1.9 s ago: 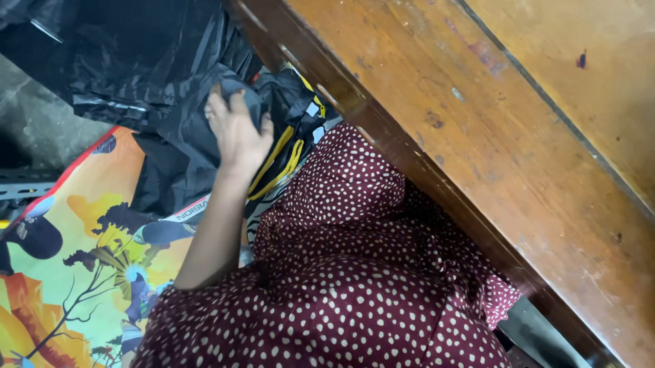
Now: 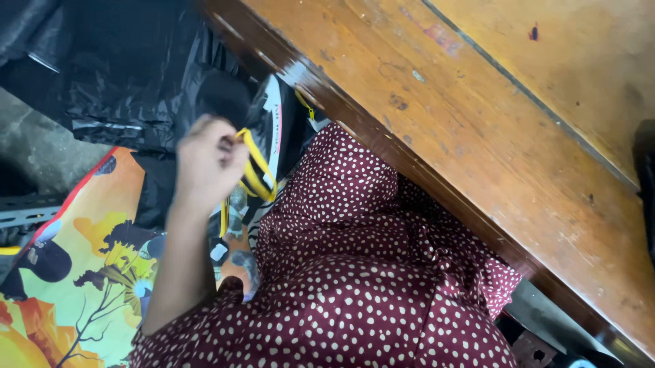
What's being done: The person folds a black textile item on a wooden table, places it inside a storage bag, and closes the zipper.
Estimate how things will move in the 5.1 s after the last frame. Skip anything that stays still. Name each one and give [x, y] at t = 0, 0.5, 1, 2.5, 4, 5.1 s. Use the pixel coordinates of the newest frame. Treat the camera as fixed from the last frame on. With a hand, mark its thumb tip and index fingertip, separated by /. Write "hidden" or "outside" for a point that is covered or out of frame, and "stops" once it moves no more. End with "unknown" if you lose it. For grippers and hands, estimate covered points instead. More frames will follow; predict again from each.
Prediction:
black VISION pouch with yellow zipper: [258, 143] [145, 193] outside outside outside hidden
folded black raincoat: [647, 184] hidden hidden outside outside outside
left hand: [242, 146]/[239, 143] [128, 170]/[101, 131] outside outside outside unknown

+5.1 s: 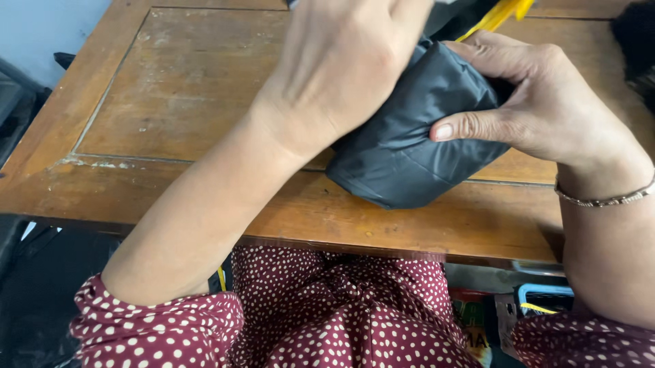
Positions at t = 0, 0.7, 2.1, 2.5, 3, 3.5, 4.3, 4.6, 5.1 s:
black VISION pouch with yellow zipper: [461, 15] [416, 25] [392, 38] [396, 31] [400, 30] [345, 35] [326, 46] [320, 52] [320, 53]
folded black raincoat: [420, 128] [434, 138] [421, 123] [416, 115] [412, 117] [409, 108] [393, 105] [387, 106] [374, 102]
left hand: [406, 0]/[403, 28] [420, 66]/[419, 62] [328, 121]/[320, 79] [348, 100]/[348, 49] [343, 52]/[343, 38] [323, 68]/[323, 63] [331, 97]/[333, 97] [330, 104]/[336, 103] [329, 110]/[334, 113]
right hand: [440, 137]/[426, 59] [424, 120]/[442, 58] [435, 92]/[445, 41] [437, 83]/[442, 40] [442, 95]/[442, 30] [451, 83]/[447, 18] [430, 71]/[430, 50] [427, 62]/[432, 40] [352, 170]/[394, 63]

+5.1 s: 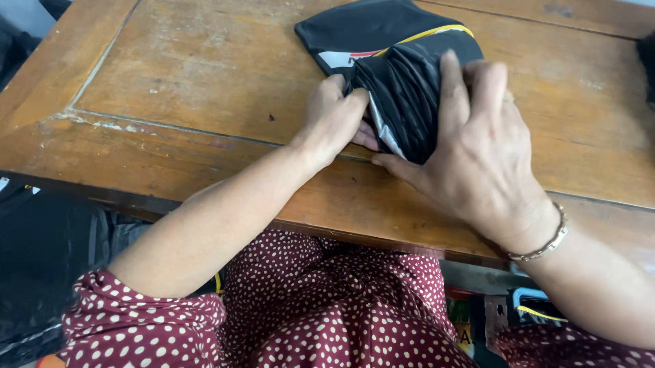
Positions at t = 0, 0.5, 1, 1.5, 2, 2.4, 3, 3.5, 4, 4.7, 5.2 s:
black VISION pouch with yellow zipper: [368, 31] [350, 43] [345, 39] [346, 35] [349, 33] [343, 31] [339, 34] [336, 31] [334, 32] [334, 33] [336, 52]
folded black raincoat: [422, 92] [442, 81] [438, 79] [436, 77] [437, 76] [433, 74] [430, 72] [430, 73] [427, 72] [434, 77] [445, 78]
left hand: [363, 95]/[367, 99] [376, 108]/[373, 122] [370, 103]/[350, 115] [353, 111]/[361, 65] [355, 105]/[348, 80] [356, 101]/[352, 96] [352, 97]/[345, 91] [350, 90]/[345, 84] [361, 87]/[357, 77] [364, 78]/[355, 82] [374, 99]/[361, 118]
right hand: [383, 162]/[453, 52] [410, 137]/[420, 81] [413, 119]/[409, 85] [406, 120]/[401, 86] [407, 114]/[390, 81] [402, 114]/[387, 83] [407, 117]/[392, 81] [414, 124]/[395, 81] [409, 126]/[392, 85] [409, 121]/[390, 86] [401, 119]/[391, 92]

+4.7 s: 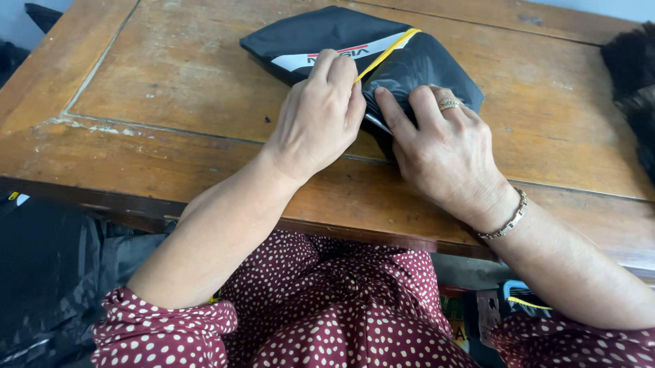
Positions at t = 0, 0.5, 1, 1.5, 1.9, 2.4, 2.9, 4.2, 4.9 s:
black VISION pouch with yellow zipper: [325, 39] [328, 57] [330, 53] [340, 44] [342, 37] [335, 14] [333, 12] [320, 17] [324, 24]
folded black raincoat: [422, 79] [432, 80] [431, 73] [435, 66] [431, 63] [432, 75] [429, 74] [427, 63] [430, 61]
left hand: [355, 82]/[347, 85] [365, 101]/[354, 120] [370, 103]/[358, 124] [357, 95]/[354, 102] [364, 105]/[338, 96] [368, 91]/[358, 77] [368, 91]/[357, 74] [396, 119]/[360, 112] [378, 116]/[353, 109]
right hand: [399, 121]/[380, 88] [392, 120]/[382, 94] [393, 118]/[377, 81] [403, 115]/[391, 69] [414, 116]/[405, 63] [423, 110]/[435, 50] [416, 112]/[429, 51] [404, 117]/[411, 74] [402, 118]/[407, 77]

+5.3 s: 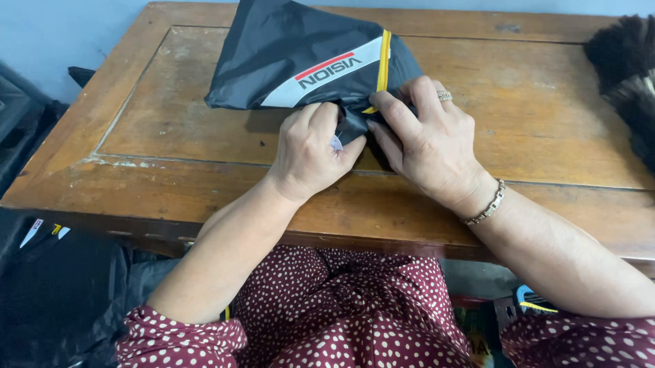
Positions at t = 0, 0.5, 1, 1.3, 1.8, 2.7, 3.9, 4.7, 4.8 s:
black VISION pouch with yellow zipper: [300, 57] [311, 70] [324, 39] [331, 34] [401, 46] [388, 53] [379, 51] [381, 67] [386, 67]
folded black raincoat: [397, 78] [401, 81] [407, 82] [399, 88] [413, 118] [379, 132] [373, 124] [374, 145] [373, 148]
left hand: [360, 128]/[334, 129] [378, 150]/[354, 154] [402, 137]/[373, 105] [409, 111]/[386, 73] [385, 124]/[377, 78] [360, 136]/[365, 92] [341, 111]/[351, 64] [361, 137]/[343, 87] [363, 143]/[338, 86]
right hand: [372, 121]/[377, 96] [392, 112]/[397, 103] [391, 111]/[405, 95] [377, 138]/[395, 116] [496, 50]/[489, 27] [405, 146]/[398, 65] [409, 114]/[409, 84] [416, 132]/[395, 108] [405, 138]/[390, 112]

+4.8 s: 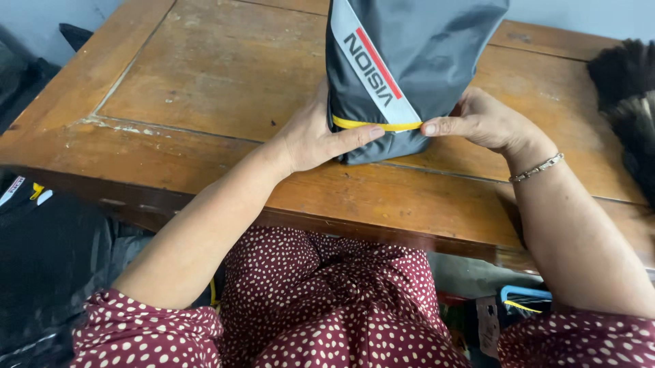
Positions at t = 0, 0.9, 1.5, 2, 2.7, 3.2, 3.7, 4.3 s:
black VISION pouch with yellow zipper: [406, 59] [405, 67] [396, 64] [384, 57] [383, 60] [380, 64] [353, 72] [350, 71]
folded black raincoat: [384, 139] [391, 149] [383, 139] [379, 125] [379, 128] [378, 128] [371, 125] [365, 127]
left hand: [378, 132]/[357, 73] [391, 138]/[347, 88] [374, 151]/[335, 84] [360, 128]/[317, 98] [348, 118]/[323, 111] [350, 118]/[311, 120] [335, 105]/[294, 89] [352, 153]/[318, 111]
right hand: [415, 132]/[402, 105] [432, 136]/[414, 103] [422, 131]/[406, 92] [406, 141]/[395, 87] [408, 128]/[409, 87] [404, 118]/[404, 92] [395, 113]/[417, 69] [386, 171]/[397, 96]

